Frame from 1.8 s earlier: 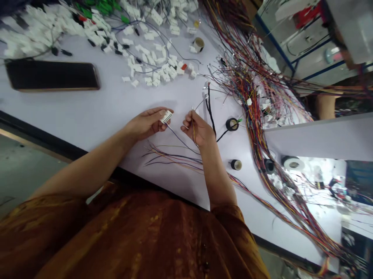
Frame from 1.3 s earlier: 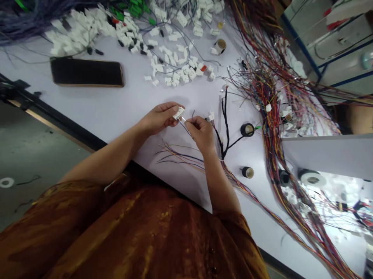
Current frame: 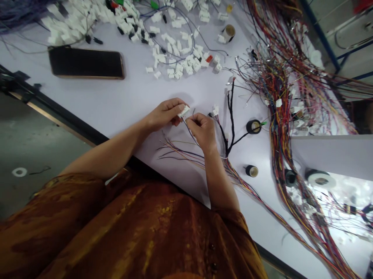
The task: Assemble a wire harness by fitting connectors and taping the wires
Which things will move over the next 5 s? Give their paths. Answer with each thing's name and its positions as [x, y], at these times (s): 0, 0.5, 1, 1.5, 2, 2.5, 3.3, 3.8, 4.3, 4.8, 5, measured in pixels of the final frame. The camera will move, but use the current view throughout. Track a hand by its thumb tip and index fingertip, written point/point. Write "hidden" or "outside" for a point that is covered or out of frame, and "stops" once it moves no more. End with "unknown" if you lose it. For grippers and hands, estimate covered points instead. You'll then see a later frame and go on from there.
white multi-pin connector: [185, 112] [188, 116] stops
left hand: [188, 107]/[188, 111] [190, 113]/[190, 114] [192, 116]/[191, 117] [191, 117]/[190, 115] [190, 115]/[190, 115] [189, 115]/[190, 115] [190, 116]/[191, 119] [191, 113]/[191, 116] [192, 110]/[190, 115] [192, 114]/[191, 115] [192, 114]/[191, 116]
right hand: [187, 119]/[189, 125] [188, 121]/[190, 127] [190, 123]/[191, 128] [189, 123]/[190, 129] [198, 119]/[193, 126] [190, 124]/[190, 128] [190, 123]/[189, 127] [199, 117]/[194, 121] [197, 130]/[198, 141] [196, 123]/[196, 129] [211, 117]/[209, 124]

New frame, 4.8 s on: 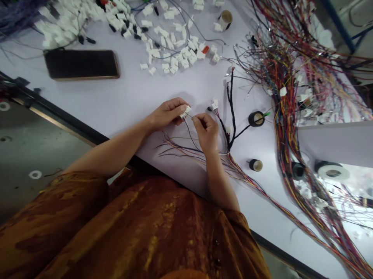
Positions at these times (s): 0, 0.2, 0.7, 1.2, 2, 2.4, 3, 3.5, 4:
left hand: [190, 109]/[189, 110] [189, 109]/[189, 111] [188, 107]/[189, 111] [190, 108]/[189, 111] [190, 110]/[189, 112] [191, 114]/[190, 115] [192, 117]/[190, 114] [187, 108]/[184, 109] [189, 104]/[187, 110]
right hand: [195, 118]/[195, 124] [210, 111]/[208, 118] [221, 105]/[212, 115] [194, 118]/[193, 122] [194, 119]/[193, 126] [192, 121]/[191, 128] [189, 121]/[188, 126] [222, 152]/[220, 153] [227, 156]/[222, 152]

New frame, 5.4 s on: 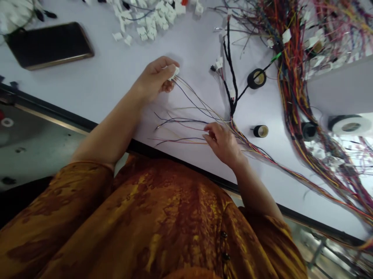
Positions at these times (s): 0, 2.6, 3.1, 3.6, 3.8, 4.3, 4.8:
white multi-pin connector: [174, 73] hidden hidden [165, 81] stops
multicoloured wire harness with black taped branches: [233, 126] [228, 125] [225, 123] [227, 124] stops
right hand: [205, 134]/[204, 134] [253, 152]/[248, 150] [248, 149]/[245, 147] [253, 146]/[251, 145] [256, 145]/[255, 145] [255, 145]/[254, 142] [254, 145]/[252, 141]

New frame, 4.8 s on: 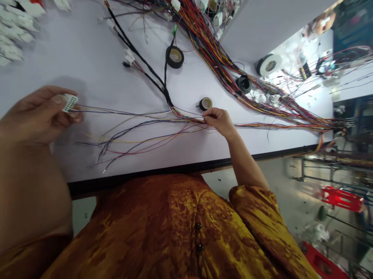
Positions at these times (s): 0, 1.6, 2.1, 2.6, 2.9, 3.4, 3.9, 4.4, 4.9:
white multi-pin connector: [70, 103] [71, 100] [72, 100] [73, 100] [74, 100] [73, 98] [76, 99] [72, 97] [58, 99]
multicoloured wire harness with black taped branches: [174, 111] [175, 110] [173, 106] [175, 106] [175, 106] [178, 102] [178, 109] [149, 120] [139, 109]
right hand: [205, 119]/[203, 117] [208, 116]/[208, 118] [203, 107]/[209, 110] [194, 118]/[198, 118] [221, 101]/[222, 108] [257, 101]/[253, 110] [185, 121]/[186, 124] [96, 138]/[109, 137] [43, 32]/[72, 49]

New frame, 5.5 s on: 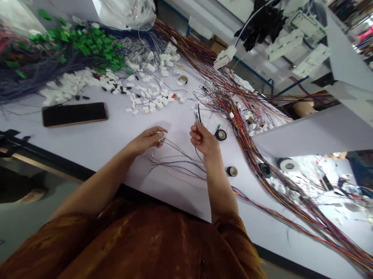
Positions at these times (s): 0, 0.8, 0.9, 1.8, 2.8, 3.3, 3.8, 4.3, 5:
right hand: [195, 123]/[198, 126] [189, 120]/[191, 125] [188, 121]/[191, 125] [171, 139]/[173, 142] [171, 144]/[170, 147] [170, 145]/[170, 148] stops

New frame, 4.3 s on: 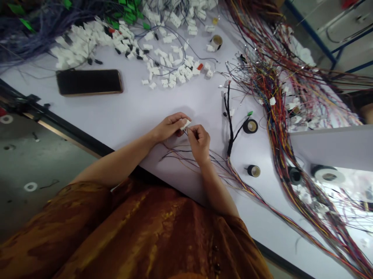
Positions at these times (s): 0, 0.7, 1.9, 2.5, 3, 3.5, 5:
white multi-pin connector: [185, 124] [185, 122] [185, 123] [181, 123] [175, 127] [173, 123] [181, 120]
multicoloured wire harness with black taped branches: [228, 160] [229, 161] [229, 160] [230, 162] [231, 167] [232, 171] [230, 165]
small black tape roll: [254, 170] [254, 170] [254, 170] [254, 170] [254, 170] [254, 170] [199, 129]
left hand: [190, 121]/[190, 122] [188, 117]/[189, 120] [190, 121]/[189, 122] [185, 121]/[185, 118] [186, 136]/[182, 135] [185, 127]/[180, 132] [185, 124]/[185, 127]
right hand: [189, 129]/[190, 134] [191, 130]/[192, 135] [190, 131]/[189, 134] [184, 131]/[183, 130] [185, 138]/[183, 140] [240, 161]/[234, 160] [205, 125]/[206, 125]

